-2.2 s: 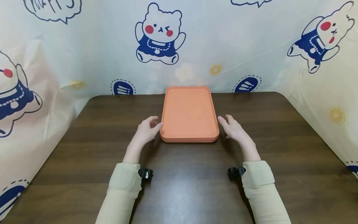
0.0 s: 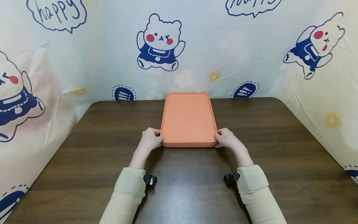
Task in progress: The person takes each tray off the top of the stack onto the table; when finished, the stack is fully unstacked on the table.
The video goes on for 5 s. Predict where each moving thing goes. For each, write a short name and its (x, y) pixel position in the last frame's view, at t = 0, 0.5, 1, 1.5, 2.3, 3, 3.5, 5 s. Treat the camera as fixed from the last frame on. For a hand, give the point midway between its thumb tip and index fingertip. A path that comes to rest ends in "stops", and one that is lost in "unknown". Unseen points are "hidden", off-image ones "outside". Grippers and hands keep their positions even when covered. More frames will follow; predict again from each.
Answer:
orange plastic tray: (189, 117) (189, 117) (189, 117) (189, 117) (185, 118) (184, 118) (181, 118) (167, 117)
left hand: (157, 135) (156, 133) (156, 133) (155, 132) (151, 134) (151, 134) (149, 133) (132, 133)

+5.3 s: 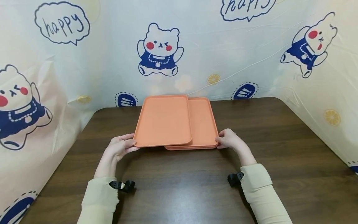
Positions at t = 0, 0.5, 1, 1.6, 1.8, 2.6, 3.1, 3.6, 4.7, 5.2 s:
orange plastic tray: (164, 120) (159, 121) (154, 121) (145, 121) (142, 121) (130, 121) (124, 123) (122, 124) (120, 125) (119, 126)
left hand: (131, 138) (125, 139) (119, 139) (111, 140) (110, 139) (95, 141) (89, 143) (86, 144) (85, 142) unknown

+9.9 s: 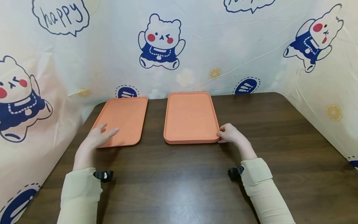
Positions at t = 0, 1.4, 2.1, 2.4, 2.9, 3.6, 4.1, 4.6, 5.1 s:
left hand: (105, 125) (136, 121) (150, 123) (154, 124) (160, 126) (164, 128) (162, 134) stops

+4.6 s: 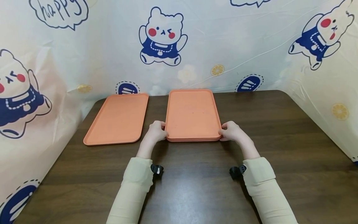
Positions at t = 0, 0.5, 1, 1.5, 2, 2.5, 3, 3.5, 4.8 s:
orange plastic tray: (193, 114) (193, 114) (191, 114) (189, 114) (186, 114) (183, 113) (178, 113) (174, 114) (168, 114)
orange plastic tray: (194, 141) (193, 141) (192, 141) (190, 141) (186, 141) (183, 140) (179, 140) (174, 141) (167, 141)
left hand: (163, 130) (162, 131) (161, 132) (159, 132) (155, 132) (152, 131) (147, 131) (142, 131) (133, 129)
right hand: (214, 131) (214, 132) (213, 132) (211, 132) (207, 132) (204, 132) (199, 132) (195, 132) (189, 133)

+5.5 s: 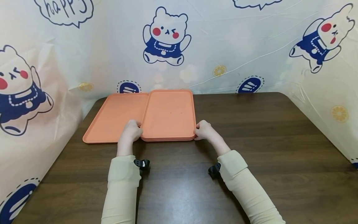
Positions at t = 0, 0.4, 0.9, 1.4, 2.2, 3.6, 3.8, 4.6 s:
orange plastic tray: (169, 113) (170, 114) (170, 114) (170, 114) (169, 113) (170, 112) (171, 112) (178, 111)
right hand: (191, 134) (192, 133) (193, 131) (193, 131) (189, 129) (189, 125) (190, 125) (197, 124)

